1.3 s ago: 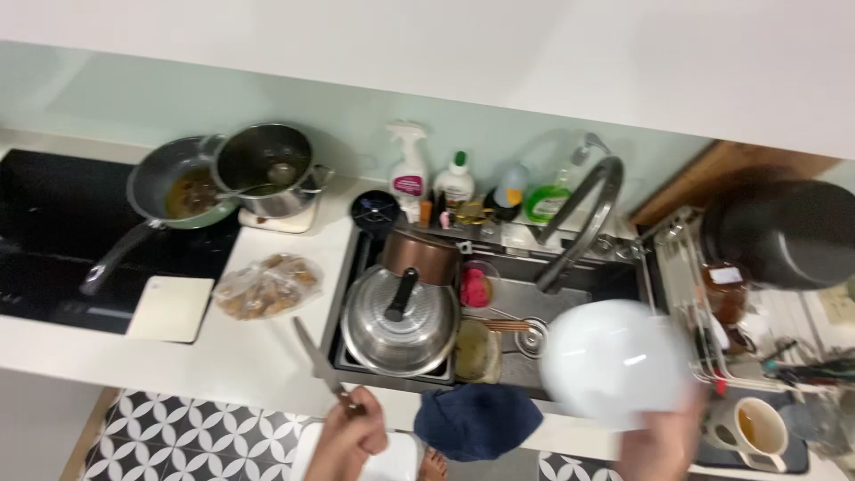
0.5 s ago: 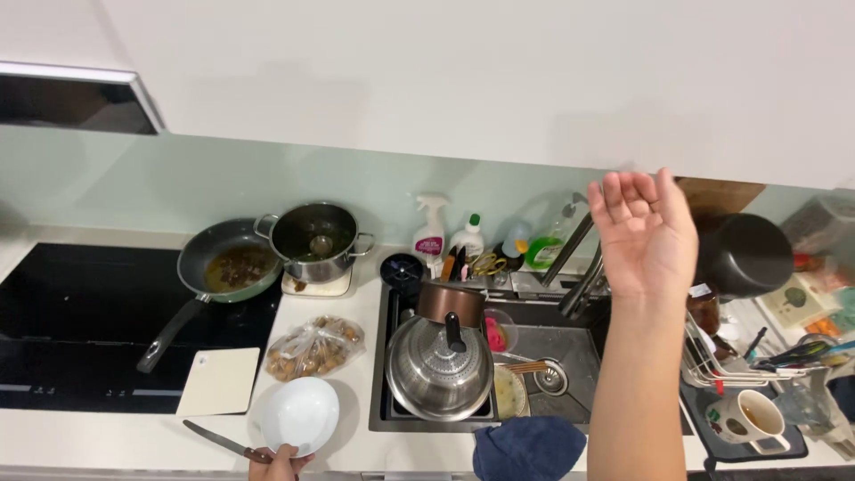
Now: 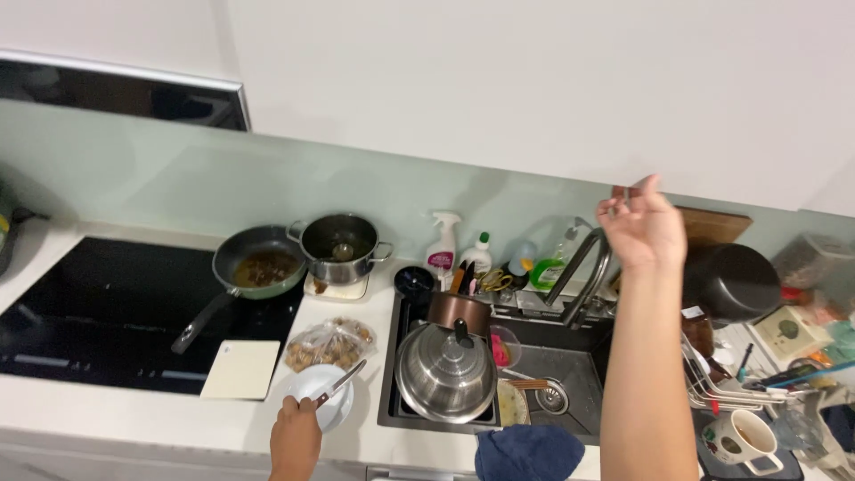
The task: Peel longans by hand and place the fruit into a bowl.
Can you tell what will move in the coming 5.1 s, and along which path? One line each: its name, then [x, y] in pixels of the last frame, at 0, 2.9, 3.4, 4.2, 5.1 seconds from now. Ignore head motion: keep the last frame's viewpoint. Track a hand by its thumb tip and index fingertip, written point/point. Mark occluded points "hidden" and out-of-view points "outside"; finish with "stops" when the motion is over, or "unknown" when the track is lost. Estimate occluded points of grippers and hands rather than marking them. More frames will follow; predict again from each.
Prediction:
small knife: [334, 387] [325, 353] [327, 349] [292, 295] [305, 268]
cream bowl with dark rim: hidden [533, 331] [406, 429] [393, 418] [393, 418]
white cabinet door: [521, 94] [435, 83] [360, 91] stops
left hand: [310, 416]/[308, 413] [534, 385]/[527, 317] [353, 399]/[343, 393] [295, 324]/[296, 321] [317, 322]/[320, 313]
right hand: [660, 179]/[642, 178] [694, 242]/[783, 217] [419, 441]/[428, 416] [419, 393]/[439, 381] [326, 321]/[327, 311]

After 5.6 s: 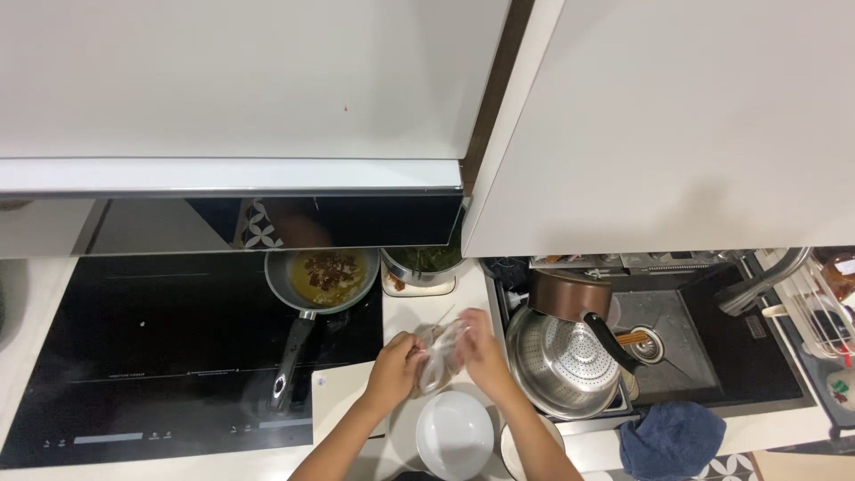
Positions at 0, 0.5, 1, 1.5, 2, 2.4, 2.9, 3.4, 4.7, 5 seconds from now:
small knife: [436, 325] [428, 331] hidden hidden hidden [364, 381] [470, 457] outside outside outside
longan: hidden hidden hidden hidden hidden [454, 343] [558, 424] outside outside outside
left hand: [424, 354]/[418, 348] [415, 366]/[414, 351] [414, 371]/[404, 338] [399, 361]/[399, 353] [376, 385]/[371, 324] [391, 380]/[379, 352] outside outside/[518, 472] outside outside
right hand: [460, 337]/[461, 323] [446, 357]/[436, 346] [443, 367]/[450, 333] [454, 367]/[467, 360] [453, 364]/[446, 334] [452, 354]/[449, 336] [562, 434]/[552, 417] outside outside outside

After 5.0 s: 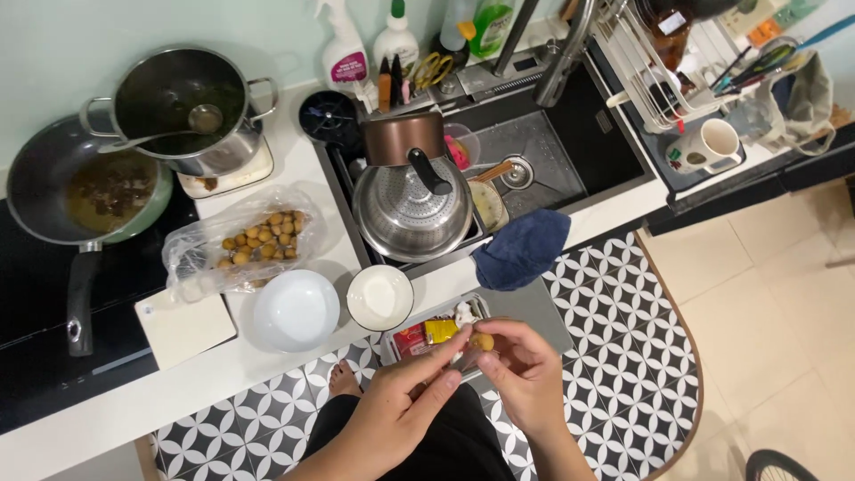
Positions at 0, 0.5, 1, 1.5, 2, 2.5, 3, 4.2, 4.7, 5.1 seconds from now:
small knife: [448, 362] [466, 372] [468, 354] [425, 364] [469, 362] [465, 363] hidden hidden hidden hidden
longan: [482, 342] [504, 353] [500, 344] [492, 337] [491, 347] [484, 353] [487, 369] [486, 341] [480, 342] [480, 347]
left hand: [457, 378]/[467, 331] [476, 385]/[494, 347] [476, 369]/[491, 331] [448, 340]/[462, 320] [468, 362]/[481, 332] [467, 375]/[484, 334] [457, 383]/[480, 343] [468, 363]/[481, 335] [461, 363]/[478, 339] [445, 375]/[472, 341]
right hand: [482, 358]/[483, 329] [497, 367]/[502, 336] [488, 357]/[500, 335] [489, 348]/[488, 327] [506, 341]/[486, 337] [499, 341]/[477, 341] [493, 343]/[480, 372] [492, 345]/[482, 332] [483, 348]/[475, 342] [475, 360]/[483, 348]

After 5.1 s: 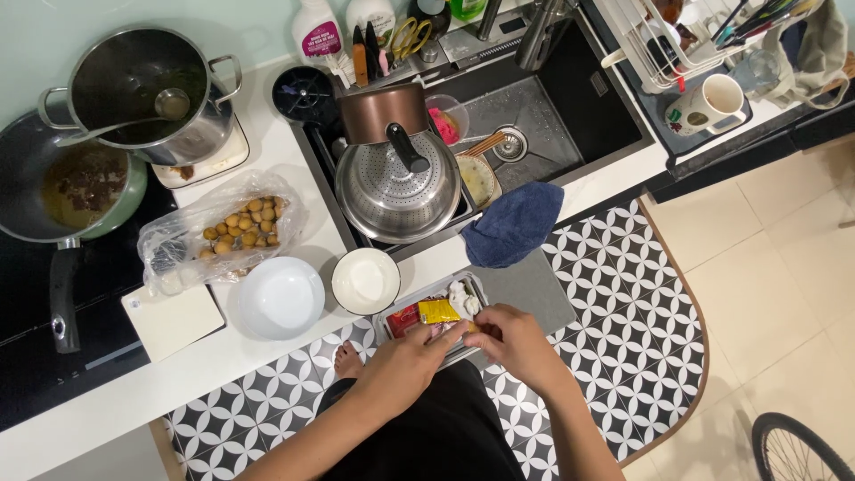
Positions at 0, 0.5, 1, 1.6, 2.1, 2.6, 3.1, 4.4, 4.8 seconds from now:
small knife: hidden hidden hidden hidden [435, 323] [420, 328] [294, 291] [335, 330] [333, 346]
longan: [470, 329] [461, 327] [459, 323] [490, 311] [475, 310] [451, 313] [317, 277] [279, 288] [279, 288]
left hand: [434, 358]/[461, 323] [424, 363]/[450, 321] [421, 359]/[447, 321] [416, 339]/[435, 311] [444, 331]/[458, 306] [428, 333]/[441, 306] [296, 299]/[309, 276] [337, 342]/[352, 323] [347, 353]/[357, 335]
right hand: [465, 341]/[475, 329] [477, 308]/[465, 308] [470, 318]/[460, 310] [506, 306]/[488, 304] [487, 312]/[475, 299] [463, 313]/[454, 300] [332, 278]/[325, 267] [457, 300]/[460, 295] [321, 243]/[343, 240]

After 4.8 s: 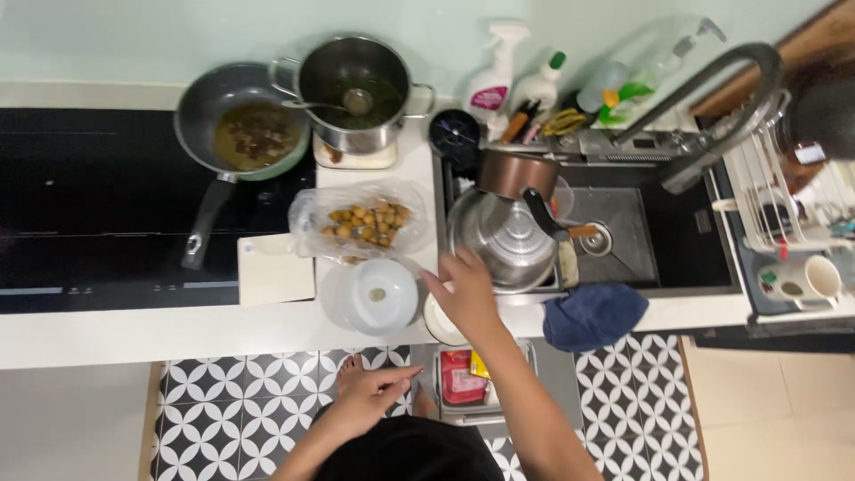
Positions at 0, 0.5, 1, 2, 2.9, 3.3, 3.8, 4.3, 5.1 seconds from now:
small knife: [398, 370] [389, 389] [398, 385] [547, 406] [525, 406] [522, 397] [506, 385] [516, 391] [536, 402]
longan: hidden hidden hidden [570, 395] [553, 397] [551, 392] [533, 385] [532, 387] [541, 397]
left hand: [408, 382]/[418, 368] [392, 410]/[382, 418] [411, 395]/[390, 401] [551, 421]/[569, 388] [530, 413]/[545, 393] [533, 403]/[546, 384] [511, 386]/[526, 376] [481, 388]/[483, 377] [536, 409]/[554, 384]
right hand: [427, 274]/[447, 278] [363, 215]/[357, 202] [365, 213]/[367, 203] [564, 409]/[571, 381] [545, 408]/[551, 385] [544, 402]/[551, 385] [527, 392]/[537, 385] [537, 394]/[530, 377] [548, 398]/[527, 386]

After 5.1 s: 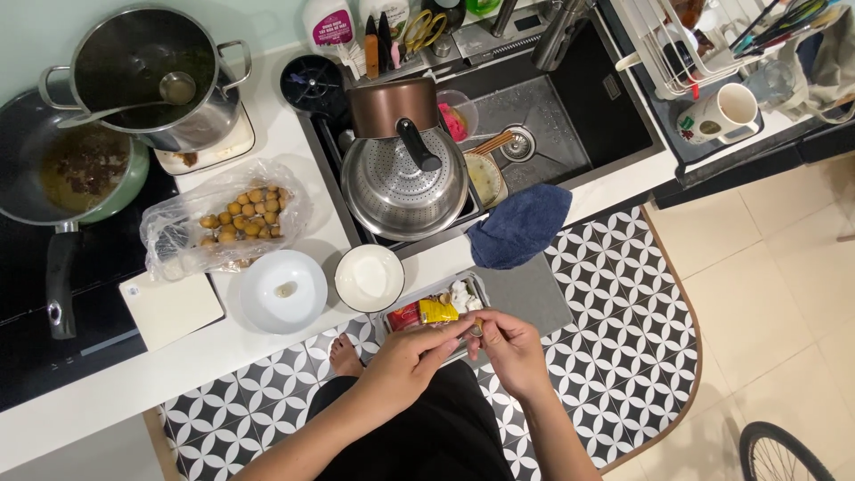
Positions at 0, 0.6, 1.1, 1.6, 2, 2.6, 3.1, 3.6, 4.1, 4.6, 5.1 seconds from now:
longan: [480, 325] [481, 338] [473, 323] [483, 310] [478, 329] [478, 332] [479, 323] [481, 330] [474, 315] [353, 280] [297, 273]
left hand: [457, 345]/[473, 314] [457, 351]/[474, 331] [431, 363]/[465, 324] [437, 342]/[443, 322] [464, 348]/[479, 314] [460, 349]/[475, 322] [457, 341]/[474, 319] [433, 364]/[466, 326] [430, 354]/[457, 316] [454, 345]/[461, 334] [452, 353]/[458, 337]
right hand: [485, 324]/[465, 318] [485, 327]/[474, 337] [481, 316]/[473, 322] [495, 311]/[487, 298] [491, 325]/[481, 316] [486, 324]/[478, 316] [477, 332]/[473, 321] [472, 342]/[480, 326] [477, 319]/[483, 307] [351, 283]/[355, 275] [299, 270]/[297, 270]

